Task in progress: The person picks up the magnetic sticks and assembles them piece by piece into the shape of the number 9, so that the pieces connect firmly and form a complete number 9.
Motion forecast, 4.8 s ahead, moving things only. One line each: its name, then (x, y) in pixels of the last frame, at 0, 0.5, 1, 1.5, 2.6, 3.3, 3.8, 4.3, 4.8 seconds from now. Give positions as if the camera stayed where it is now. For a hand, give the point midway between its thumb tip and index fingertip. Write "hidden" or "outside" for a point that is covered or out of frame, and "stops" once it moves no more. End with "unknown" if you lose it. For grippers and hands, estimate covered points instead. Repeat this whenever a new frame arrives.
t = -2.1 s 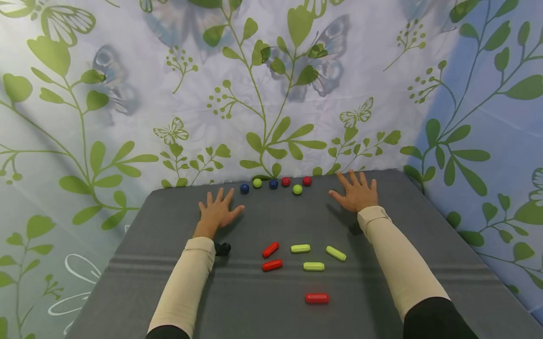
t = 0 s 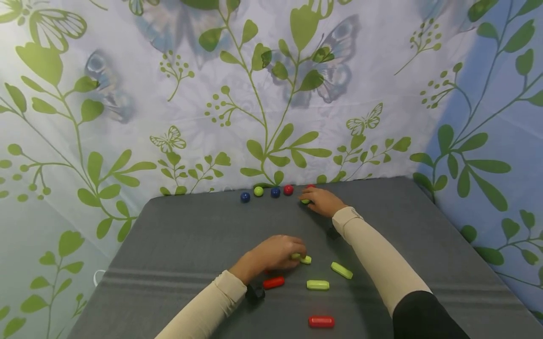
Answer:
lime green magnetic stick: (302, 258) (288, 228) (285, 217) (285, 214) (287, 215) stops
lime green magnetic ball: (305, 201) (309, 204) (316, 208) (311, 211) (305, 212) stops
left hand: (304, 262) (292, 233) (290, 221) (289, 218) (291, 220) (291, 219) (291, 220) (286, 220) (264, 210)
right hand: (308, 204) (311, 206) (318, 211) (313, 215) (305, 218) stops

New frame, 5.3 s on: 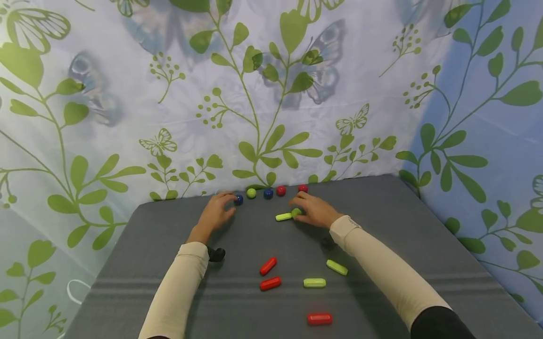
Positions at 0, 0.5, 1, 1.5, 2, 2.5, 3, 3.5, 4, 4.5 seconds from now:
blue magnetic ball: (238, 200) (238, 200) (240, 200) (241, 201) (255, 205) (260, 210) (266, 212) (270, 215) stops
left hand: (239, 205) (245, 199) (247, 201) (248, 202) (264, 206) (269, 213) (275, 215) (279, 217) stops
right hand: (295, 213) (285, 215) (286, 220) (285, 221) (285, 222) (286, 220) stops

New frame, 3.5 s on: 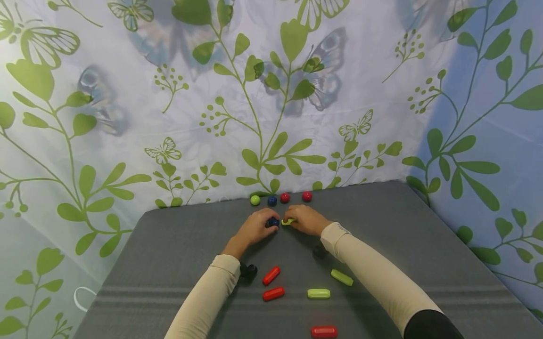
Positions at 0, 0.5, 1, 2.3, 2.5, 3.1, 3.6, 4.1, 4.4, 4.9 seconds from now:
red magnetic stick: (271, 276) (271, 276) (271, 276) (271, 276) (271, 276) (271, 276) (272, 271) (272, 270) (271, 269) (267, 251)
left hand: (283, 224) (284, 225) (284, 226) (272, 228) (272, 239) (282, 271) (279, 273) (278, 275) (277, 276) (275, 254)

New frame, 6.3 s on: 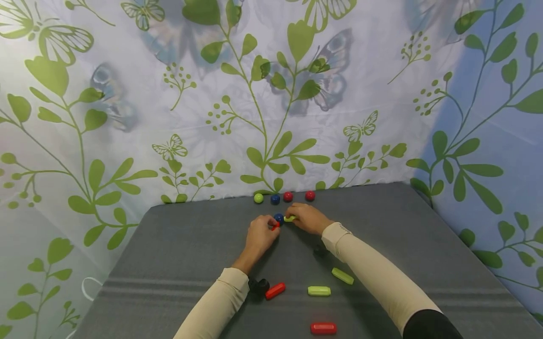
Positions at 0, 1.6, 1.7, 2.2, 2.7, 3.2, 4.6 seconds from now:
left hand: (282, 228) (286, 231) (286, 231) (286, 231) (286, 229) (272, 217) (264, 200)

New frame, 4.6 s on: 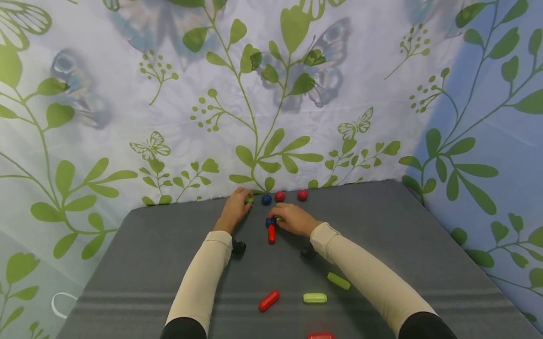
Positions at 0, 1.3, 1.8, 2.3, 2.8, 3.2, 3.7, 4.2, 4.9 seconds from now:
lime green magnetic ball: (249, 200) (269, 243) (272, 246) stops
left hand: (255, 201) (273, 248) (277, 252) stops
right hand: (277, 221) (276, 220) (276, 220) (276, 220) (276, 221) (276, 221) (276, 221) (277, 222) (311, 249)

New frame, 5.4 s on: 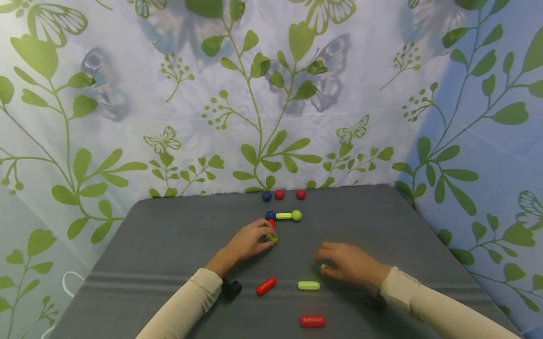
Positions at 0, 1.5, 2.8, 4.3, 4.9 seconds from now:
lime green magnetic stick: (326, 268) (328, 269) (288, 237) stops
right hand: (323, 268) (331, 277) (291, 243) (289, 244) (297, 245)

